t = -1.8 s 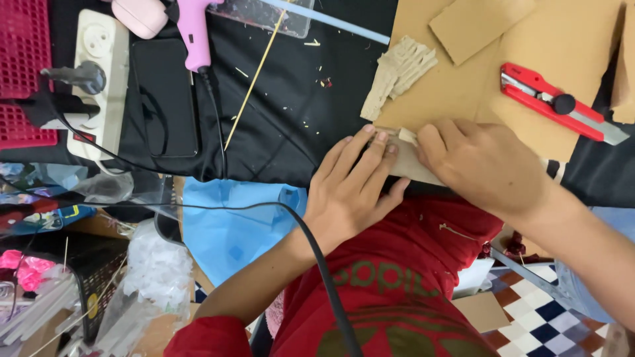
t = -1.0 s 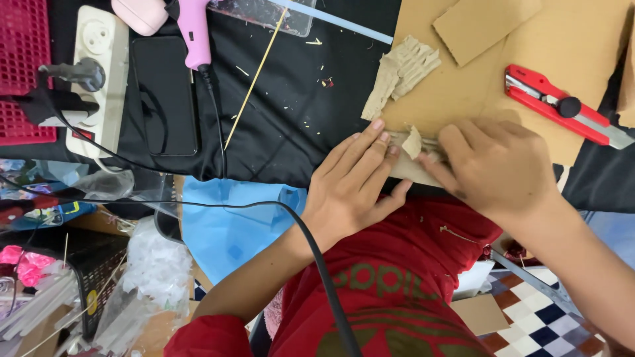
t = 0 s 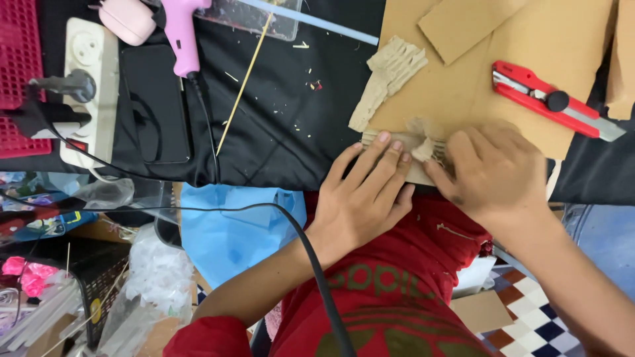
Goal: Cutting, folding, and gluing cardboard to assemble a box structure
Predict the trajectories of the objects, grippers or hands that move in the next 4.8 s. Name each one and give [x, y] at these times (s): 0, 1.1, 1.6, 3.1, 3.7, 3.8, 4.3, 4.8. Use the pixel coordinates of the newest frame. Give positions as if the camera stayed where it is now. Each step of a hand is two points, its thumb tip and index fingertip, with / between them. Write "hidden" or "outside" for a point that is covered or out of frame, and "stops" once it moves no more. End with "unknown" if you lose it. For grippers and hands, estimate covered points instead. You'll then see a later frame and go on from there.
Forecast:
long corrugated paper strip: [425, 144] [461, 137] [512, 163] [525, 182] hidden hidden hidden hidden
left hand: [409, 179]/[409, 157] [416, 176]/[429, 144] [420, 177]/[434, 144] [454, 180]/[467, 138] [430, 171]/[432, 151] [401, 160]/[394, 144] [381, 159]/[373, 159] [380, 150]/[376, 149]
right hand: [435, 143]/[467, 167] [443, 146]/[478, 158] [480, 157]/[506, 129] [484, 156]/[502, 160] outside unknown

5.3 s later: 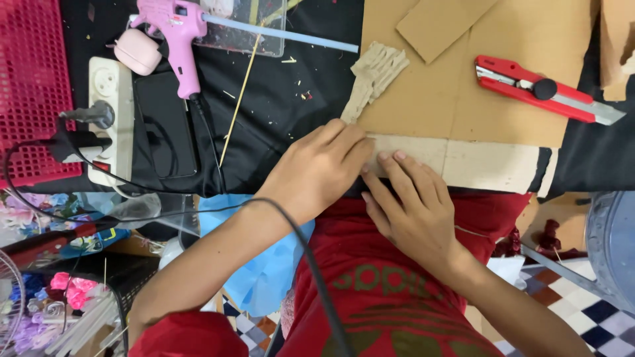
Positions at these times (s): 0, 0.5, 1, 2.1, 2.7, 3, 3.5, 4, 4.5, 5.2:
red utility knife: [542, 89] [542, 89] [542, 89] [542, 89] [542, 89] [542, 89] [542, 89] [542, 89] [514, 76] [607, 30]
small corrugated paper scrap: [366, 148] [364, 149] [365, 158] [361, 147] [360, 151] [326, 121] [269, 69] stops
left hand: [361, 146]/[362, 147] [355, 146]/[358, 142] [354, 143]/[368, 136] [353, 140]/[366, 134] [353, 126]/[355, 137] [299, 114]/[309, 99] [352, 162]/[353, 158] [344, 157]/[348, 165] [363, 142]/[373, 122] [402, 103]/[402, 72]
right hand: [366, 191]/[368, 171] [367, 192]/[364, 172] [367, 192]/[364, 174] [366, 188]/[370, 167] [364, 189]/[370, 163] [364, 189]/[370, 162] [385, 189]/[395, 155] [386, 188]/[396, 156] [540, 93]/[541, 60] [553, 113]/[542, 91]

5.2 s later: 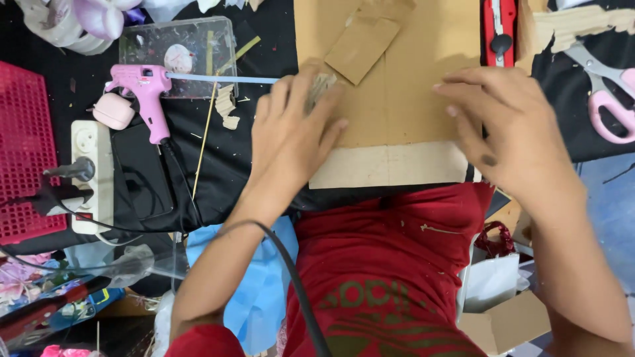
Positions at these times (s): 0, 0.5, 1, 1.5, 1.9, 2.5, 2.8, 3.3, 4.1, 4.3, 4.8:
large cardboard sheet: [392, 89] [392, 89] [418, 69] [378, 103] [334, 204] [346, 195] [333, 199] [328, 202] [322, 210] [327, 202] [375, 205]
pink-handled scissors: [603, 87] [603, 87] [603, 87] [608, 90] [583, 152] [557, 213] [485, 276] [473, 250] [465, 247] [457, 274] [448, 292]
crumpled corrugated paper scrap: [319, 89] [242, 94] [238, 103] [238, 103] hidden hidden hidden hidden hidden hidden hidden
left hand: [339, 116]/[333, 91] [269, 120]/[262, 104] [337, 139]/[333, 114] [305, 172]/[305, 137] [230, 242]/[278, 213] [260, 226]/[280, 200] [299, 248]/[328, 236] [345, 241]/[341, 204] [336, 248]/[337, 213] [351, 239]/[348, 215] [435, 262]/[435, 247]
right hand: [454, 105]/[439, 89] [380, 29]/[400, 1] [499, 85]/[509, 75] [626, 125]/outside unknown

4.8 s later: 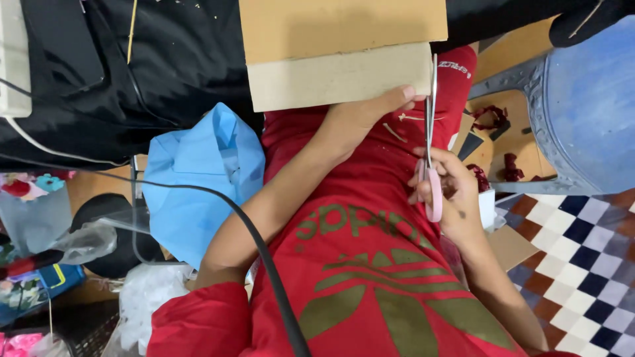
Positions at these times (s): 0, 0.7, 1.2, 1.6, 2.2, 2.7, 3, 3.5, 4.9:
large cardboard sheet: [342, 48] [340, 53] [346, 54] [346, 57] [345, 57] [348, 59] [351, 56] [347, 52] hidden
left hand: [413, 97]/[412, 92] [405, 100]/[406, 94] [408, 103]/[408, 96] [408, 103]/[409, 98] [409, 105]/[408, 98] [408, 109]/[407, 100] [409, 109]/[406, 100] [406, 107]/[404, 96] [398, 119]/[403, 123]
right hand: [422, 187]/[420, 148] [407, 181]/[412, 149] [410, 180]/[414, 152] [408, 180]/[412, 153] [412, 180]/[414, 151] [412, 176]/[415, 149] [410, 176]/[413, 149] [417, 182]/[415, 154] unknown

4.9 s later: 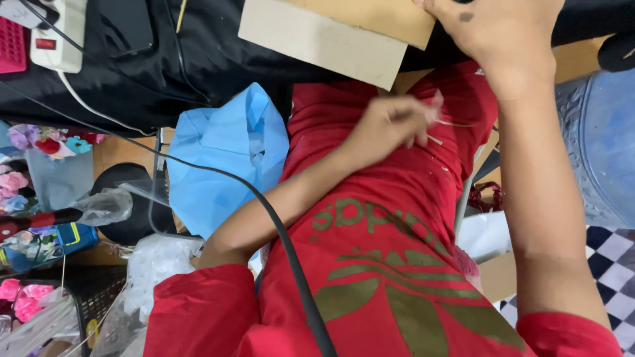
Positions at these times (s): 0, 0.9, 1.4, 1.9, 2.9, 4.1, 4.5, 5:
left hand: [432, 120]/[436, 124] outside outside outside outside outside outside outside

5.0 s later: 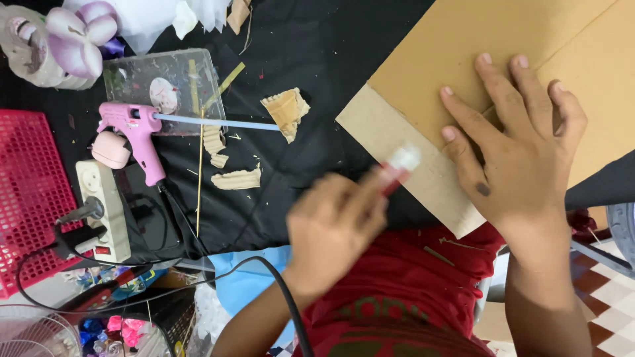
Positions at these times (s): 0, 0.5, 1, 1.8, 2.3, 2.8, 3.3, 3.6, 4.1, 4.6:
red utility knife: [392, 174] [282, 150] stops
left hand: [368, 190]/[368, 171] [391, 156]/[387, 165] [402, 170]/[409, 162] [427, 212]/[442, 193] [451, 195]/[448, 182] [428, 163]/[421, 170] [406, 144]/[407, 147] [401, 154]/[403, 143] [382, 150]/[386, 120] [436, 219]/[433, 163]
right hand: [451, 121]/[445, 92] [449, 121]/[445, 90] [451, 121]/[441, 90] [467, 119]/[450, 99] [469, 118]/[451, 99] [470, 120]/[450, 100] [466, 121]/[448, 101] [467, 118]/[449, 97] [469, 123]/[451, 100] outside

